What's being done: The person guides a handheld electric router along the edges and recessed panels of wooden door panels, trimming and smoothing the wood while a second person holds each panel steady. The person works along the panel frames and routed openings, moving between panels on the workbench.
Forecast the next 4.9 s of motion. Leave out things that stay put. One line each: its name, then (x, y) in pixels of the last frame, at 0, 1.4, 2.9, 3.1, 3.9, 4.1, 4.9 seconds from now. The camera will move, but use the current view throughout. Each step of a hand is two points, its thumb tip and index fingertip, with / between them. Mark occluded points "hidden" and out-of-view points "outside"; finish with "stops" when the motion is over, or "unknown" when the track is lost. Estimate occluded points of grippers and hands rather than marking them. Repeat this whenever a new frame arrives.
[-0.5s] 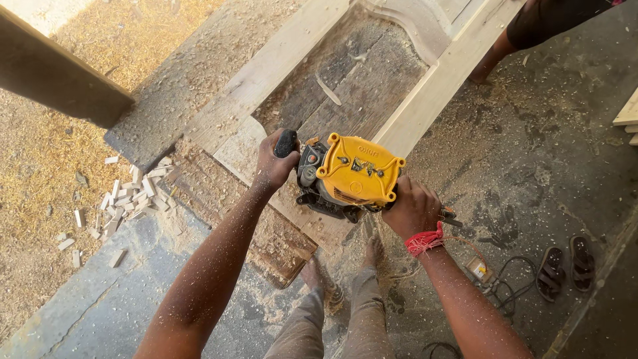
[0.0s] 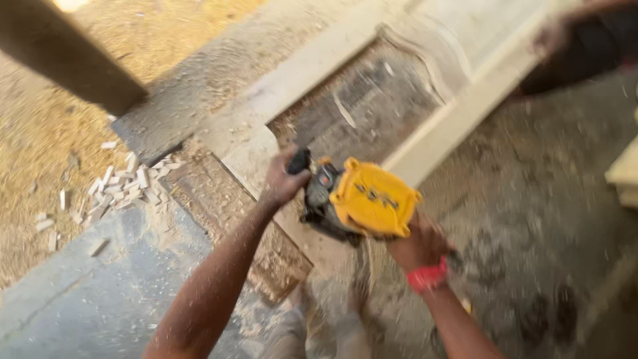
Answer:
yellow and black electric router: (361, 199) (302, 164) (287, 118) (282, 112) (268, 112) (270, 117) (292, 104)
left hand: (308, 173)/(304, 163) (245, 156)/(241, 148) (230, 108)/(230, 102) (226, 99)/(227, 92) (221, 90)/(221, 83) (227, 90)/(228, 84) (254, 67)/(257, 66)
right hand: (389, 226)/(406, 209) (342, 179)/(356, 167) (329, 145)/(343, 133) (325, 142)/(340, 129) (314, 137)/(328, 126) (314, 152)/(326, 134) (326, 149)/(337, 140)

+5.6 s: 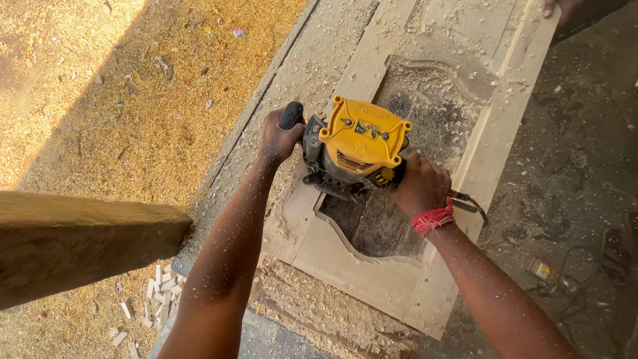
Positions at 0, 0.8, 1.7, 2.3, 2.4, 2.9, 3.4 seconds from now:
yellow and black electric router: (356, 147) (375, 111) (395, 70) (409, 40) (414, 34) (411, 25) (407, 65)
left hand: (302, 128)/(300, 127) (317, 95)/(314, 97) (337, 55)/(332, 61) (353, 26)/(349, 34) (356, 20)/(352, 29) (362, 6)/(360, 13) (368, 49)/(363, 51)
right hand: (397, 180)/(409, 168) (405, 146)/(425, 133) (425, 109)/(443, 96) (437, 83)/(455, 70) (440, 77)/(457, 63) (442, 62)/(460, 53) (457, 96)/(459, 80)

